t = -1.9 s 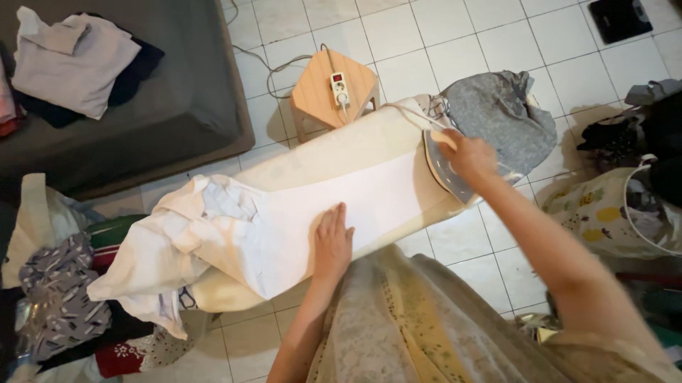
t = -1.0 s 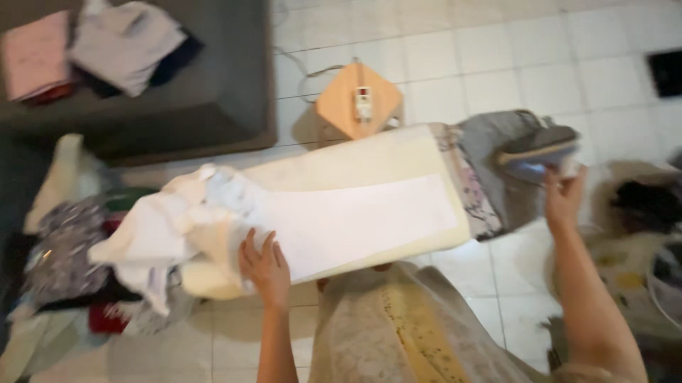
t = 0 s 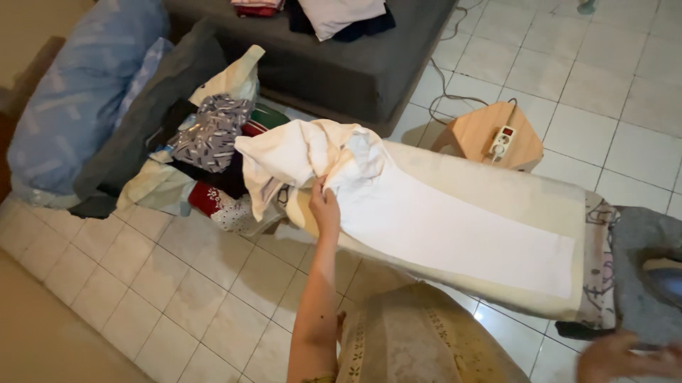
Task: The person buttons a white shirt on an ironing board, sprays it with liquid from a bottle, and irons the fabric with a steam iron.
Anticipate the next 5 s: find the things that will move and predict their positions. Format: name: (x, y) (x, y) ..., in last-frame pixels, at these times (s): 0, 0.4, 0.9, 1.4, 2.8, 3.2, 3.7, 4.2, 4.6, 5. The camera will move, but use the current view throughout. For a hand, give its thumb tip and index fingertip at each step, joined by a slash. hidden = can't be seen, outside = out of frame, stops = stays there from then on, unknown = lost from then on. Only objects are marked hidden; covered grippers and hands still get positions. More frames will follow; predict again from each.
white long-sleeved shirt: (357, 191) (312, 204) (213, 283) (292, 283) (241, 295) (343, 169) (364, 155) (372, 172) (380, 171) (382, 164)
left hand: (330, 190)/(327, 177) (311, 217)/(317, 207) (155, 263)/(155, 252) (286, 241)/(291, 239) (156, 263)/(137, 249) (223, 69)/(194, 48) (380, 195)/(388, 176) (369, 231)/(378, 204) (375, 136)/(377, 123) (352, 134)/(347, 130)
right hand: (624, 315)/(645, 313) (409, 194)/(407, 172) (341, 241)/(331, 226) (329, 230)/(321, 219) (513, 258)/(512, 250) (589, 182)/(597, 184) (529, 212)/(549, 209) (554, 253)/(580, 243) (573, 215)/(582, 200) (572, 206)/(581, 206)

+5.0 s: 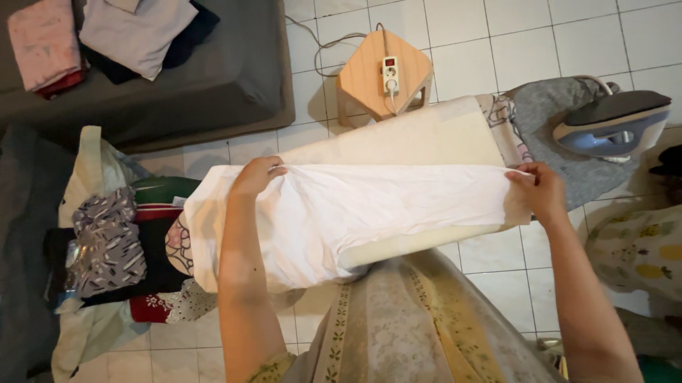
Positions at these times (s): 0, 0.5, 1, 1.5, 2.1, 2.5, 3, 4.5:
blue and white steam iron: (612, 127) (612, 127) (612, 127) (586, 162) (404, 204) (446, 209) (418, 218) (455, 214)
white long-sleeved shirt: (314, 216) (325, 216) (324, 218) (302, 226) (275, 210) (275, 212) (282, 206) (287, 224)
left hand: (286, 171)/(280, 168) (291, 166)/(287, 166) (291, 169)/(285, 169) (301, 215)/(292, 208) (306, 247)/(306, 236) (296, 247)/(293, 242) (301, 252)/(292, 248) (270, 200)/(263, 184)
right hand: (509, 174)/(517, 170) (518, 181)/(535, 184) (518, 183)/(538, 172) (589, 175)/(617, 166) (417, 210)/(401, 187) (456, 219)/(439, 200) (434, 231)/(412, 215) (470, 226)/(453, 205)

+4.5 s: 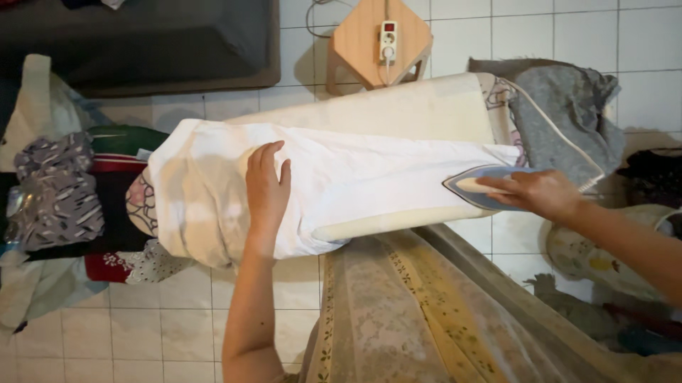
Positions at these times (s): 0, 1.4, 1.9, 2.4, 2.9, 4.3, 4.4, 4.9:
blue and white steam iron: (493, 187) (420, 192) (446, 175) (338, 170) (396, 182) (478, 177) (487, 179) (371, 147)
white long-sleeved shirt: (304, 189) (317, 190) (314, 183) (296, 197) (305, 201) (313, 193) (313, 193) (319, 193)
left hand: (286, 162)/(281, 144) (310, 136)/(301, 136) (299, 125)/(293, 126) (290, 130)/(288, 131) (277, 145)/(275, 144) (269, 161)/(268, 155) (269, 165)/(269, 158) (301, 132)/(293, 132)
right hand: (489, 201)/(474, 179) (414, 202)/(399, 187) (438, 189)/(426, 170) (324, 188)/(312, 174) (384, 192)/(377, 174) (466, 178)/(459, 154) (479, 180)/(471, 155) (360, 155)/(352, 137)

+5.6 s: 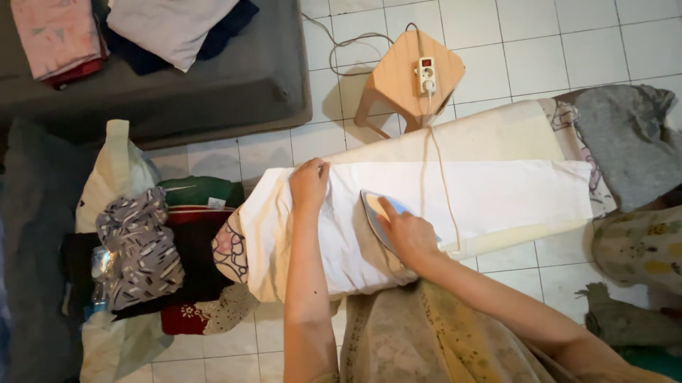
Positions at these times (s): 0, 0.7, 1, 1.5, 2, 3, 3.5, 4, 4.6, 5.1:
blue and white steam iron: (391, 223) (414, 236) (383, 167) (434, 210) (468, 213) (460, 176) (510, 186) (499, 167) (452, 161) (430, 160)
white long-sleeved shirt: (350, 221) (363, 222) (360, 219) (367, 217) (376, 206) (363, 204) (362, 222) (353, 224) (354, 228) (358, 227)
left hand: (327, 163)/(322, 167) (331, 160)/(325, 165) (328, 159)/(324, 165) (328, 159)/(324, 165) (335, 149)/(331, 152) (373, 196)/(362, 180) (353, 175)/(344, 159) (327, 173)/(322, 174) (327, 175)/(323, 177) (333, 174)/(330, 175)
right hand: (378, 215)/(381, 195) (406, 233)/(405, 211) (373, 161)/(375, 144) (425, 207)/(425, 186) (457, 210)/(455, 189) (448, 179)/(443, 159) (500, 189)/(490, 170) (496, 183)/(480, 166) (446, 179)/(432, 164) (421, 166)/(411, 151)

